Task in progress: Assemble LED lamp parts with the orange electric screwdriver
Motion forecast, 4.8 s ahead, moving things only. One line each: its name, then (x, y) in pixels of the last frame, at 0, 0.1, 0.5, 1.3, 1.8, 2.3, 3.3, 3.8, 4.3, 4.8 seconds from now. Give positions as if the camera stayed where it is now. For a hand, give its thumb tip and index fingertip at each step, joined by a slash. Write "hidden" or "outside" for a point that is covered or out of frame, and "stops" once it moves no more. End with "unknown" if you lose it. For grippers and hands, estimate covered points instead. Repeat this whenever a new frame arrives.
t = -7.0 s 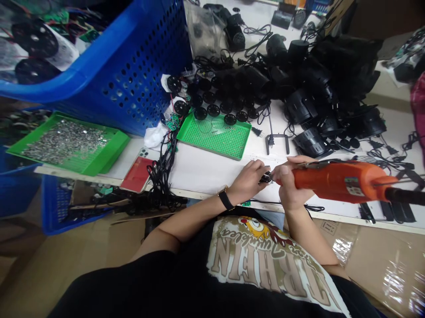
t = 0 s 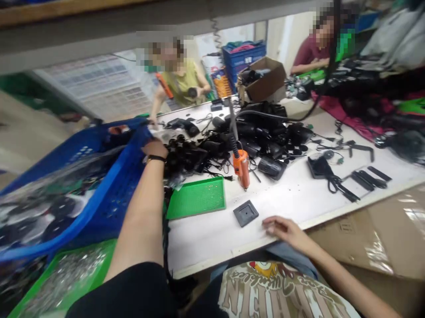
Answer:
orange electric screwdriver: (242, 168) (242, 168) (242, 168) (242, 168) (242, 168) (242, 168) (242, 168) (228, 172) (249, 170) (241, 182)
black cylindrical lamp housing with cord: (271, 168) (271, 168) (271, 169) (276, 174) (323, 201) (279, 219) (238, 232) (223, 231) (232, 224) (226, 224)
batch of round black LED modules: hidden (187, 155) (173, 161) (163, 160) stops
right hand: (268, 229)/(264, 225) (283, 203)/(280, 199) (270, 177)/(276, 162) (275, 179)/(283, 170) (350, 218)/(326, 186) (302, 223)/(271, 195) (249, 200)/(243, 200) (227, 177)/(233, 160) (247, 175)/(252, 154) (252, 187)/(241, 170)

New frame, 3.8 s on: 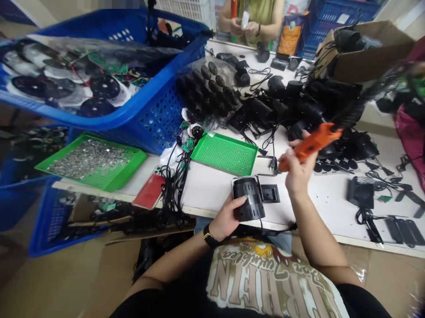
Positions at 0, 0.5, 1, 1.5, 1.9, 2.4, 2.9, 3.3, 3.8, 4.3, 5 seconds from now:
orange electric screwdriver: (309, 147) (341, 158) (329, 167) (331, 164) (331, 168) (344, 204) (340, 206) (342, 208) (340, 207) (341, 191) (337, 192)
black cylindrical lamp housing with cord: (248, 198) (260, 195) (252, 192) (254, 192) (256, 192) (253, 190) (254, 190) (255, 188) (253, 186) (255, 191) (257, 192)
left hand: (246, 197)/(249, 184) (258, 197)/(257, 182) (250, 192)/(249, 180) (253, 191)/(253, 180) (254, 192)/(256, 187) (253, 186)/(255, 183) (257, 186)/(249, 177) (257, 183)/(250, 175) (253, 182)/(251, 177) (244, 185)/(259, 179) (246, 185)/(263, 184)
right hand: (288, 150)/(303, 134) (323, 162)/(333, 141) (332, 180)/(311, 151) (312, 167)/(316, 152) (294, 168)/(303, 159) (319, 199)/(311, 183) (301, 197)/(300, 196) (316, 199)/(319, 188) (327, 202)/(323, 189) (357, 189)/(338, 177) (363, 187)/(341, 175)

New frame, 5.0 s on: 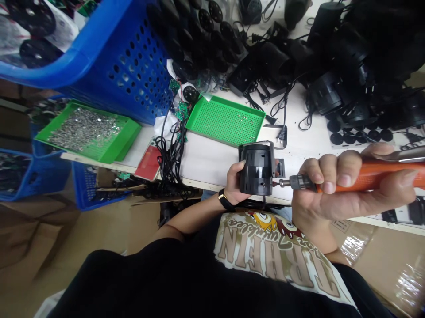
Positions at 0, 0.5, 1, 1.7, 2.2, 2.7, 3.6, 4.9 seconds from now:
orange electric screwdriver: (369, 174) (369, 176) (373, 170) (383, 176) (378, 195) (384, 146) (399, 183) (424, 195)
black cylindrical lamp housing with cord: (256, 169) (262, 173) (261, 169) (255, 161) (247, 160) (254, 166) (258, 174) (257, 175)
left hand: (245, 159)/(267, 159) (248, 162)/(279, 163) (249, 156)/(267, 160) (259, 169)/(255, 157) (257, 169)/(248, 157) (261, 179)/(250, 156) (266, 184)/(256, 165) (263, 181)/(255, 159)
right hand: (420, 169)/(383, 149) (418, 184)/(388, 159) (416, 167)/(381, 146) (343, 175)/(336, 158) (350, 188)/(350, 168) (317, 145)/(323, 135) (329, 165)/(333, 154) (358, 174)/(366, 162)

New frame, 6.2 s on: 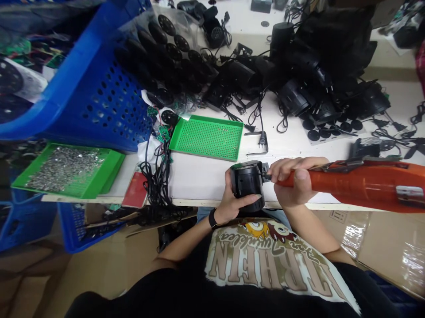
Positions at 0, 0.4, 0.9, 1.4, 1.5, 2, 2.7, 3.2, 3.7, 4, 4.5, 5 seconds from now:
orange electric screwdriver: (355, 184) (352, 190) (338, 196) (335, 198) (335, 199) (350, 202) (351, 215) (342, 198) (341, 202) (341, 208) (320, 235) (311, 230)
black cylindrical lamp housing with cord: (247, 185) (248, 185) (253, 187) (253, 188) (253, 189) (251, 190) (254, 191) (252, 191) (250, 191) (249, 190) (248, 184) (245, 183)
left hand: (258, 197)/(241, 170) (260, 192)/(242, 167) (264, 196)/(249, 169) (264, 197)/(251, 170) (264, 198)/(252, 170) (258, 199)/(251, 173) (264, 202)/(253, 174) (262, 199)/(251, 171) (244, 181)/(247, 172) (243, 179)/(248, 171) (251, 178)/(245, 168) (247, 178)/(241, 166)
right hand: (294, 170)/(298, 172) (330, 180)/(331, 167) (291, 187)/(294, 185) (294, 185)/(297, 185) (289, 186)/(294, 185) (314, 191)/(316, 177) (293, 195)/(297, 192) (305, 189)/(301, 179) (300, 190)/(292, 177) (320, 202)/(319, 183) (283, 226)/(281, 206) (282, 223)/(282, 211)

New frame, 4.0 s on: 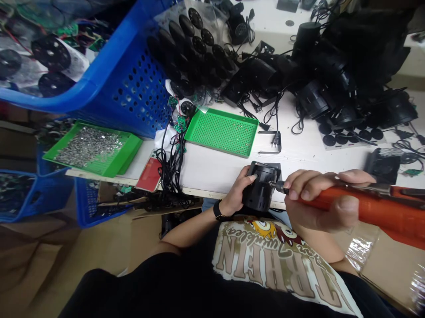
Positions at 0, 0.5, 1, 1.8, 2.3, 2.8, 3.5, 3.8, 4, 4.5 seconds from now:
orange electric screwdriver: (369, 208) (341, 233) (332, 227) (349, 215) (362, 181) (323, 178) (383, 187) (369, 224) (361, 215) (357, 218)
black cylindrical lamp housing with cord: (260, 186) (259, 181) (257, 179) (259, 176) (252, 174) (260, 159) (266, 178) stops
left hand: (255, 175)/(259, 168) (263, 174)/(257, 164) (260, 174)/(254, 163) (254, 191)/(246, 154) (243, 179)/(245, 154) (241, 178)/(260, 152) (268, 198)/(260, 157) (273, 205)/(252, 156) (273, 201)/(251, 155) (274, 199)/(252, 155)
right hand: (344, 200)/(345, 181) (300, 221)/(300, 201) (299, 218)/(301, 206) (306, 205)/(312, 192) (328, 171)/(333, 162) (274, 183)/(293, 150) (363, 175)/(364, 166) (358, 221)/(360, 201) (328, 210)/(339, 196) (304, 201)/(316, 194)

